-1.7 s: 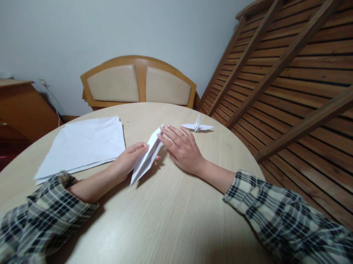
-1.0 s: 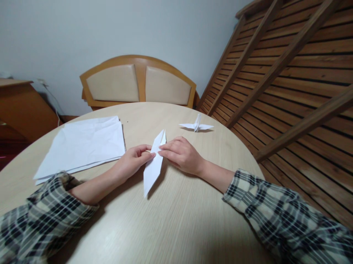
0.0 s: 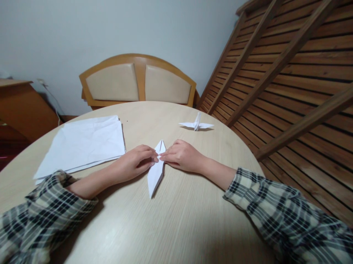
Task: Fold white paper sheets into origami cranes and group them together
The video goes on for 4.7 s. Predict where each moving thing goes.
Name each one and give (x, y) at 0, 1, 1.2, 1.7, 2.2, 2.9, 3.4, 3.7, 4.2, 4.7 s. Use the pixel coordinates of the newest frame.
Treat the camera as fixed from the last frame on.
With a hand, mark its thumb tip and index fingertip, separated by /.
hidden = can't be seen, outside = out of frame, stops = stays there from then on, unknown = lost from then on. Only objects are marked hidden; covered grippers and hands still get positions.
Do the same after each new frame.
white origami crane: (157, 165) (156, 164) (156, 163) (157, 163) (156, 164) (158, 163) (160, 157) (159, 142) (160, 145) (160, 149)
left hand: (153, 162)/(158, 163) (154, 157)/(149, 161) (155, 156)/(148, 161) (155, 158)/(154, 151) (154, 158)/(158, 152) (154, 159)/(161, 152) (152, 159)/(160, 150) (153, 150)/(154, 153) (157, 148)/(158, 156) (159, 149)/(158, 157)
right hand: (164, 162)/(161, 161) (160, 158)/(165, 160) (159, 157)/(166, 160) (162, 155)/(164, 143) (160, 155)/(160, 152) (161, 161)/(161, 157) (164, 154)/(163, 155) (166, 148)/(160, 149) (163, 147)/(163, 148) (161, 149)/(161, 146)

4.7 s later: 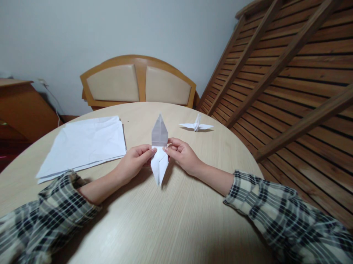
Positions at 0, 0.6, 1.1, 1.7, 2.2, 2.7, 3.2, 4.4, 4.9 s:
white origami crane: (160, 150) (157, 162) (158, 166) (160, 164) (160, 167) (160, 162) (156, 156) (159, 148) (159, 148)
left hand: (159, 150)/(158, 158) (157, 150)/(159, 156) (160, 152)/(158, 156) (159, 151)/(156, 153) (157, 150)/(152, 159) (157, 148)/(154, 156) (155, 147)/(156, 150) (158, 154)/(158, 149) (153, 149)/(153, 146)
right hand: (161, 150)/(161, 147) (165, 149)/(158, 151) (168, 149)/(160, 154) (161, 147)/(166, 156) (159, 149)/(163, 157) (160, 148)/(168, 155) (162, 146)/(162, 151) (163, 150)/(165, 152) (163, 148)/(167, 149)

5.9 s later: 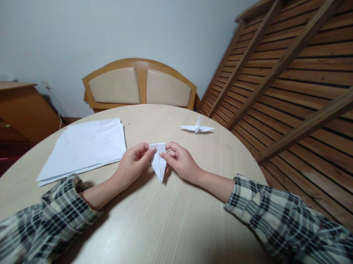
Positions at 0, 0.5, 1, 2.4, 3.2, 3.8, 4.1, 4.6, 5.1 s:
white origami crane: (159, 160) (157, 162) (156, 163) (163, 159) (159, 158) (164, 156) (157, 145) (155, 151) (157, 152)
left hand: (155, 150)/(153, 157) (154, 149)/(155, 154) (155, 149)/(154, 156) (156, 148)/(158, 158) (160, 153)/(160, 159) (153, 155)/(164, 144) (151, 150)/(156, 151) (157, 151)/(155, 158) (159, 153)/(158, 158)
right hand: (159, 154)/(162, 154) (162, 151)/(160, 155) (161, 157)/(158, 151) (162, 150)/(167, 151) (161, 149)/(166, 156) (165, 147)/(167, 153) (166, 143)/(168, 155) (163, 149)/(163, 145) (161, 153)/(161, 147)

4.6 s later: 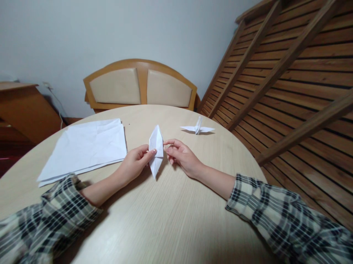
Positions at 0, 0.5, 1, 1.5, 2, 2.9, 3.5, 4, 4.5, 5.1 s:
white origami crane: (156, 151) (158, 152) (158, 152) (157, 150) (157, 151) (161, 154) (160, 153) (162, 154) (164, 157) (174, 174)
left hand: (157, 151)/(156, 158) (160, 154)/(158, 159) (158, 154)/(161, 155) (157, 153)/(161, 152) (158, 150)/(159, 155) (161, 154)/(158, 160) (161, 150)/(161, 156) (163, 152)/(162, 159) (165, 155)/(161, 155) (157, 149)/(160, 148)
right hand: (164, 150)/(164, 146) (161, 153)/(162, 148) (164, 154)/(157, 154) (165, 152)/(156, 152) (165, 153)/(155, 154) (158, 153)/(160, 160) (158, 149)/(164, 160) (164, 139)/(166, 155) (162, 143)/(164, 149) (159, 153)/(158, 165)

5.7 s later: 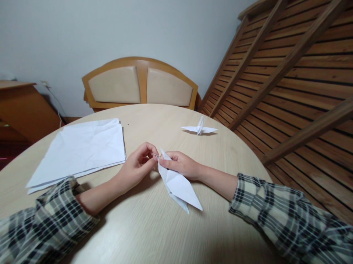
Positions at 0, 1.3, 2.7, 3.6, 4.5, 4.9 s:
white origami crane: (176, 182) (176, 176) (162, 151) stops
left hand: (159, 157)/(156, 158) (164, 163)/(155, 175) (153, 147)/(146, 161) (151, 146)/(147, 160) (152, 148)/(145, 160) (151, 146)/(144, 159)
right hand: (157, 162)/(160, 170) (163, 147)/(169, 154) (172, 139)/(175, 148) (176, 135)/(179, 146) stops

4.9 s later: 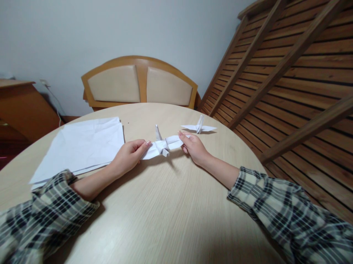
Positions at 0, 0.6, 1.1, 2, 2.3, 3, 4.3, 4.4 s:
white origami crane: (162, 147) (181, 145) (206, 136) (208, 134) stops
creased white paper sheet: (85, 147) (85, 147) (85, 147) (85, 147) (78, 145) (78, 143) (165, 142) (167, 139)
left hand: (151, 143)/(144, 156) (147, 142)/(148, 143) (147, 142)/(148, 143) (125, 161)/(118, 143) (124, 159)/(118, 144) (108, 149)/(117, 143) (124, 143)/(125, 132) (130, 145)/(127, 132)
right hand: (178, 130)/(181, 143) (191, 133)/(197, 139) (214, 128)/(217, 133) (257, 107)/(246, 103) (197, 135)/(190, 130) (177, 147)/(172, 144) (183, 148)/(181, 141) (185, 147)/(182, 140)

